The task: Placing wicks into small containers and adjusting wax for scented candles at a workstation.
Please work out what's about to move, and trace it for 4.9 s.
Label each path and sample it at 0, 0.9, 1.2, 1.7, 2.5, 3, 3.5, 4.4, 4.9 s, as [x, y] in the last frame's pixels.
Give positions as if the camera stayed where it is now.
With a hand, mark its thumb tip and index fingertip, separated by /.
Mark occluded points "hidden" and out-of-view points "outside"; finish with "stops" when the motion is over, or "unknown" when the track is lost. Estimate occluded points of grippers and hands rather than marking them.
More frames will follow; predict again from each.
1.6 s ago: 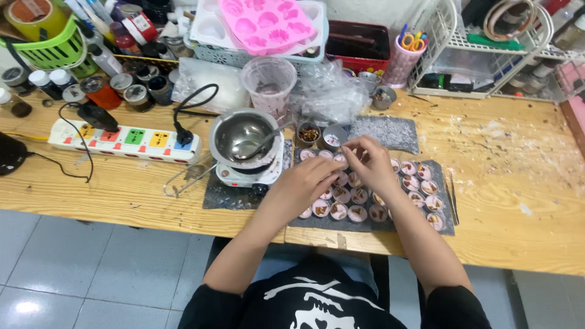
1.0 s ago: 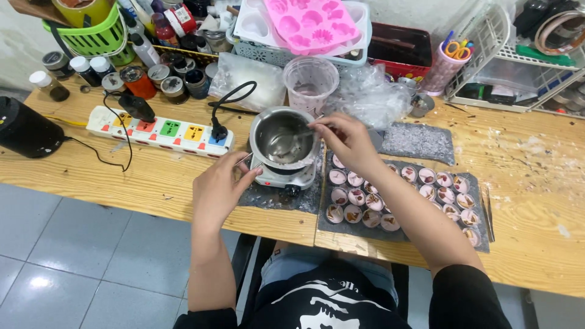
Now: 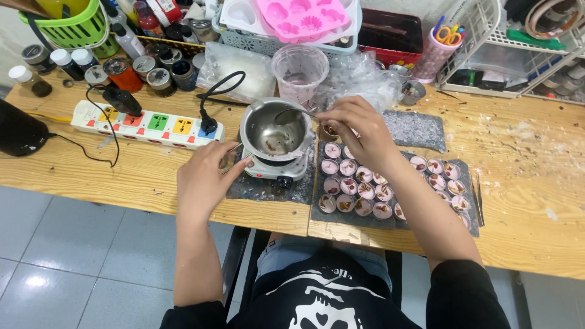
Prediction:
steel melting pot with wire handle: [275, 131] [286, 138] [286, 138] [286, 138] [275, 136] [276, 133] [279, 129] stops
metal spoon: [297, 114] [307, 114] [312, 102] [318, 91] [288, 123] [293, 124] stops
pink wax disc: hidden hidden hidden [283, 136] [271, 137] stops
pink tealight candle: hidden hidden hidden hidden hidden hidden [370, 158] [368, 158] [378, 145]
left hand: [249, 161]/[235, 144] [328, 166]/[331, 164] [330, 175]/[338, 165] [280, 130]/[278, 122] [252, 144]/[240, 126] [263, 153]/[245, 126] [347, 206]/[349, 185] [345, 186]/[343, 167] [385, 154]/[384, 135]
right hand: [330, 125]/[320, 116] [342, 113]/[334, 107] [352, 100]/[342, 96] [361, 90]/[351, 85] [305, 128]/[301, 121] [317, 127]/[314, 109] [363, 163]/[365, 156] [362, 173]/[360, 167] [389, 150]/[376, 147]

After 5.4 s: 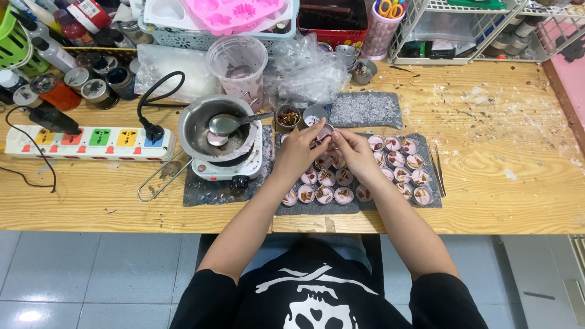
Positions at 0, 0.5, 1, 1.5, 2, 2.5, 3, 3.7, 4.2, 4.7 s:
pink tealight candle: [324, 133] [326, 135] [329, 133] [343, 121] [350, 118] [330, 136] [325, 146] [330, 143] stops
left hand: [329, 142]/[324, 119] [325, 139]/[325, 119] [329, 144]/[330, 135] [324, 117]/[323, 115] [301, 108]/[298, 106] [321, 145]/[317, 120] [299, 175]/[296, 153] [302, 207]/[300, 166] [292, 205]/[287, 177] [310, 165]/[310, 135]
right hand: [335, 135]/[326, 137] [336, 134]/[325, 136] [337, 134]/[326, 135] [355, 121]/[341, 124] [362, 117]/[347, 120] [338, 136]/[330, 126] [323, 154]/[318, 145] [326, 154]/[322, 148] [312, 176]/[312, 167] [318, 159]/[314, 140]

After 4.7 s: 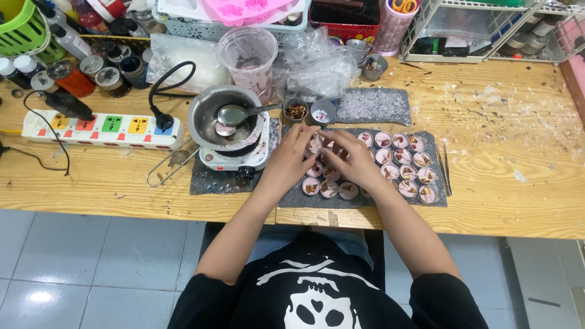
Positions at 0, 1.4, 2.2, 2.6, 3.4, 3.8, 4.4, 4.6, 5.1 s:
metal tweezers: [444, 168] [444, 168] [444, 159] [468, 146] [349, 119] [335, 118] [337, 113] [348, 115] [322, 105]
pink tealight candle: [315, 144] [338, 141] [336, 137] [330, 134] [322, 113] [319, 116] [321, 113] [320, 120] [334, 143]
left hand: [315, 158]/[317, 128] [337, 155]/[341, 127] [338, 151]/[337, 125] [332, 148]/[331, 124] [328, 128]/[319, 97] [325, 129]/[317, 103] [328, 124]/[316, 102] [331, 127]/[314, 104] [337, 157]/[330, 136]
right hand: [324, 152]/[320, 133] [341, 138]/[339, 136] [441, 165]/[456, 166] [451, 153]/[462, 157] [349, 127]/[351, 116] [344, 131]/[343, 118] [345, 128]/[344, 117] [350, 126]/[349, 118] [326, 114]/[325, 106]

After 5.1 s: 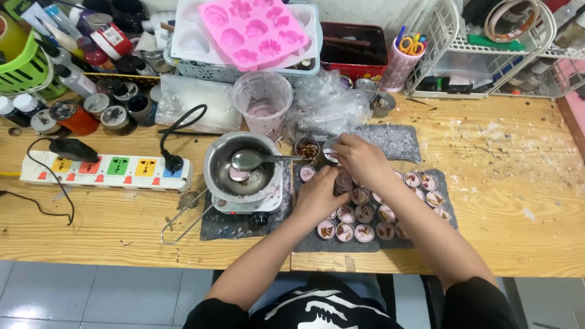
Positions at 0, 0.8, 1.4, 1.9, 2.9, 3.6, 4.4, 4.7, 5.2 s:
metal tweezers: [333, 151] [366, 155] [354, 169] [350, 170] [342, 141] [350, 161] [348, 161] [348, 161] [356, 157]
pink tealight candle: [343, 184] [333, 162] [331, 156] [325, 152] [334, 166] [328, 159] [327, 158] [328, 159] [331, 166]
left hand: [347, 197]/[339, 176] [343, 175]/[335, 149] [335, 170]/[331, 138] [330, 164]/[320, 134] [341, 179]/[338, 152] [335, 169]/[326, 147] [335, 169]/[324, 148] [335, 170]/[326, 148] [339, 176]/[325, 149]
right hand: [335, 156]/[334, 148] [366, 162]/[365, 150] [365, 175]/[360, 163] [357, 171]/[357, 163] [354, 151]/[355, 141] [362, 168]/[360, 159] [362, 167]/[359, 161] [360, 167]/[358, 159] [363, 162]/[362, 155]

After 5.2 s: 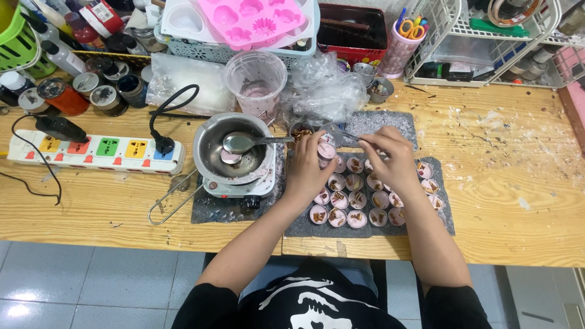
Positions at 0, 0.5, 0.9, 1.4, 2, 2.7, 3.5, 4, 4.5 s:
metal tweezers: [352, 137] [320, 131] [333, 134] [357, 139] [361, 139] [355, 139] [366, 138] [355, 150] [349, 154]
pink tealight candle: [326, 150] [322, 160] [324, 157] [320, 180] stops
pink tealight candle: [319, 214] [319, 214] [319, 214] [319, 214] [319, 214] [316, 216] [328, 141] [321, 141] [323, 142]
left hand: [335, 160]/[320, 131] [338, 167]/[304, 130] [334, 165]/[308, 130] [308, 211]/[314, 180] [301, 213]/[307, 187] [323, 233]/[317, 200] [337, 154]/[328, 131] [327, 150]/[314, 131] [329, 152]/[313, 134]
right hand: [360, 145]/[359, 138] [329, 140]/[328, 132] [339, 141]/[341, 132] [359, 146]/[359, 136] [360, 144]/[360, 135] [358, 145]/[359, 136] [366, 144]/[366, 134] [362, 158]/[362, 147] [356, 161]/[355, 153]

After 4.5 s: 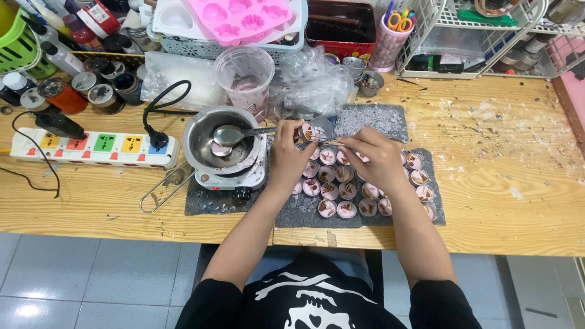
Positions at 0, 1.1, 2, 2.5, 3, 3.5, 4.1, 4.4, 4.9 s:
metal tweezers: [335, 142] [323, 127] [350, 120] [360, 117] [361, 118] [364, 116] [343, 129] [339, 133] [344, 129]
pink tealight candle: [312, 132] [287, 121] [308, 127] [305, 204] hidden hidden [294, 205] stops
pink tealight candle: [327, 208] [327, 208] [327, 208] [327, 208] [327, 208] [327, 173] [315, 134] [314, 134] [319, 153]
left hand: [317, 141]/[301, 124] [299, 126]/[281, 110] [316, 133]/[301, 112] [310, 220]/[307, 196] [314, 224]/[309, 196] [333, 186]/[328, 165] [321, 144]/[313, 123] [321, 145]/[310, 125] [328, 162]/[315, 149]
right hand: [341, 148]/[340, 140] [331, 134]/[331, 129] [355, 127]/[355, 119] [362, 123]/[363, 116] [362, 123]/[363, 116] [365, 122]/[366, 114] [350, 136]/[349, 127] [349, 138]/[347, 131] [352, 133]/[350, 127]

